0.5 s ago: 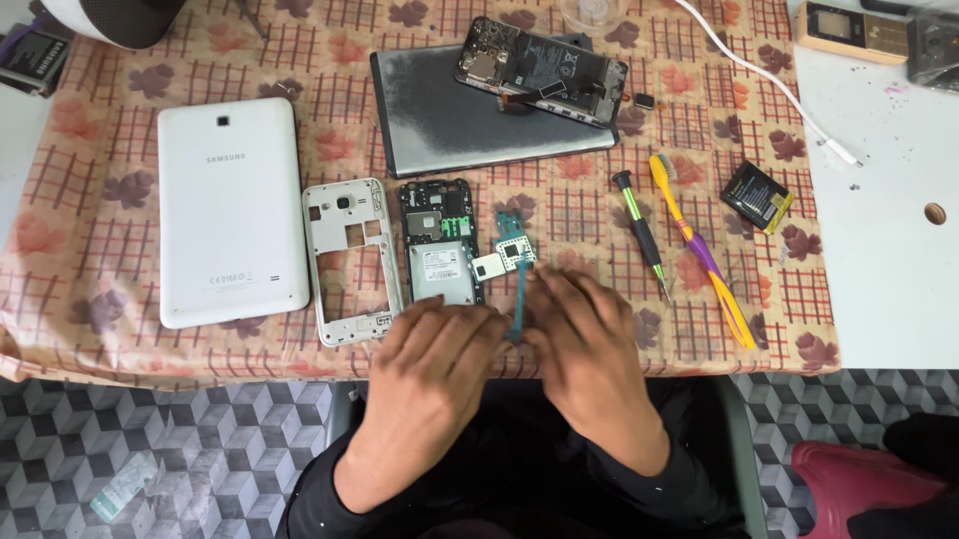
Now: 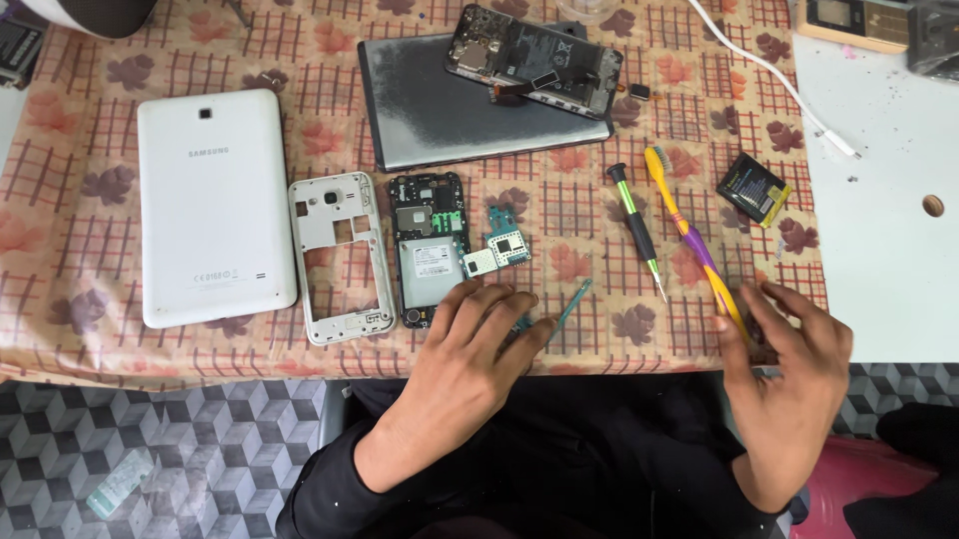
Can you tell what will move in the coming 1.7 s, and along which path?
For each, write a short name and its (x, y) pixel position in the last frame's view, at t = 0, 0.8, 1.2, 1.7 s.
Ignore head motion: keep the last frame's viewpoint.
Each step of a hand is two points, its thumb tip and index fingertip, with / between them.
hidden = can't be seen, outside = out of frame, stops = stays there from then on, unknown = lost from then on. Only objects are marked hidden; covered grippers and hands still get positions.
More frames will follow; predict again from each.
yellow and purple toothbrush: (695, 244) (698, 359) (650, 383) (692, 354)
left hand: (516, 357)/(542, 322) (534, 355)/(535, 315) (536, 366)/(530, 333) (537, 367)/(526, 337)
right hand: (724, 320)/(748, 295) (747, 413)/(760, 389) (686, 403)/(699, 391) (716, 386)/(724, 379)

